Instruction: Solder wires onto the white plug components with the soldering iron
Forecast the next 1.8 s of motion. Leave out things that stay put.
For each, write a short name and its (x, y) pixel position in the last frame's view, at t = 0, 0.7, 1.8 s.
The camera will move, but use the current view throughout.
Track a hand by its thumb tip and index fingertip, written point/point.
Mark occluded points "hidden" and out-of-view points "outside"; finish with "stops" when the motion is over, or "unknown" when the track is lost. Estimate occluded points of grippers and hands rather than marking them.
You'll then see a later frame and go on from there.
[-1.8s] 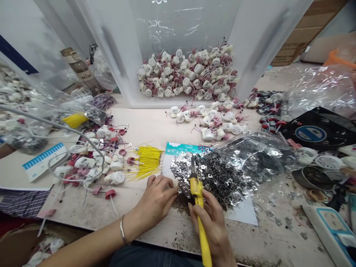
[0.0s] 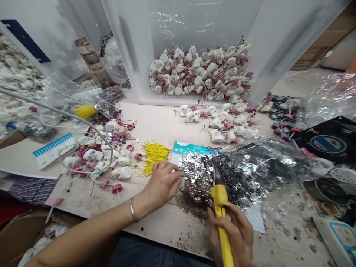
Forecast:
yellow soldering iron: (221, 210) (246, 221) (221, 229)
white plug component with pink cap: (217, 136) (214, 121) (196, 224)
left hand: (183, 177)/(186, 176) (215, 130)/(215, 120) (161, 227)/(165, 225)
right hand: (212, 212)/(211, 216) (232, 219)/(240, 235) (207, 234)/(212, 247)

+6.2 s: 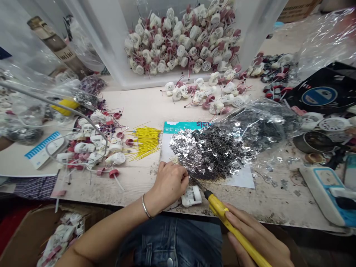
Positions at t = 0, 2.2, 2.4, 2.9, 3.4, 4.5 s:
yellow soldering iron: (222, 212) (234, 219) (231, 219) (237, 221) (235, 217) hidden
left hand: (186, 177)/(185, 182) (199, 173)/(197, 178) (199, 172)/(196, 179) (198, 173)/(196, 180) (196, 178)/(192, 182) (194, 177)/(192, 181)
right hand: (235, 232)/(227, 216) (242, 237)/(245, 226) (237, 236)/(236, 224) (242, 239)/(245, 228) (238, 237)/(244, 228) unknown

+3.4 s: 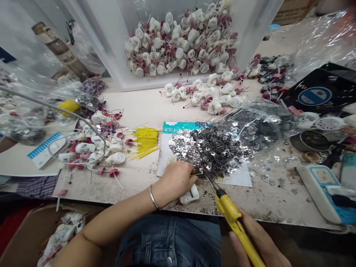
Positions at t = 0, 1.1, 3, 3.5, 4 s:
yellow soldering iron: (231, 214) hidden hidden hidden (208, 205)
white plug component with pink cap: (190, 195) (190, 195) (181, 185) stops
left hand: (194, 177)/(190, 181) (192, 176)/(190, 179) (172, 191)/(177, 194) stops

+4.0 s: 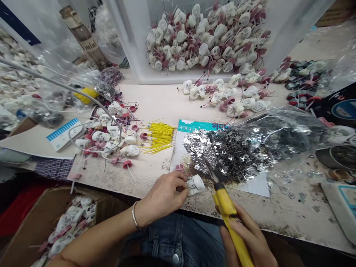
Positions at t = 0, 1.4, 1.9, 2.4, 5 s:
yellow soldering iron: (227, 209) hidden hidden (261, 197) hidden
white plug component with pink cap: (235, 110) (237, 108) (229, 113) (217, 120) (191, 181)
left hand: (186, 189)/(189, 196) (240, 111)/(232, 115) unknown

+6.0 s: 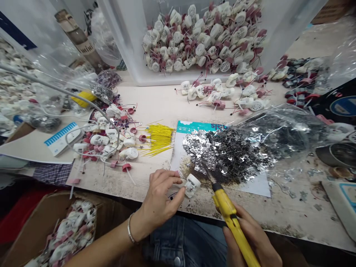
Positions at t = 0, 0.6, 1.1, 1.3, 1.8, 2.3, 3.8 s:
yellow soldering iron: (226, 209) (209, 190) (219, 202) (212, 197) (211, 196) (208, 186) (271, 211)
white plug component with pink cap: (192, 185) (191, 193) stops
left hand: (181, 187)/(183, 185) (183, 169)/(186, 170) (183, 167)/(183, 170) (183, 165)/(183, 170) (182, 165)/(183, 170) (183, 165)/(182, 171) (223, 174)/(220, 179)
right hand: (225, 230)/(233, 218) (206, 198)/(207, 208) (225, 218)/(225, 202) (220, 215)/(218, 197) (220, 214)/(218, 194) (202, 194)/(203, 198) (258, 212)/(265, 232)

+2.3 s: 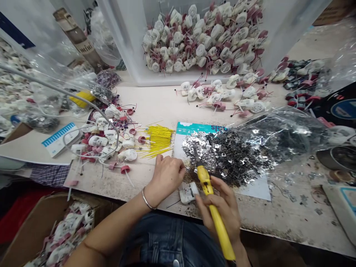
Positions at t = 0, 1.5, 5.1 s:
yellow soldering iron: (207, 190) (272, 217) hidden
left hand: (182, 168)/(182, 173) (223, 177)/(220, 183) (202, 178)/(202, 183)
right hand: (201, 198)/(203, 203) (259, 217)/(266, 239) unknown

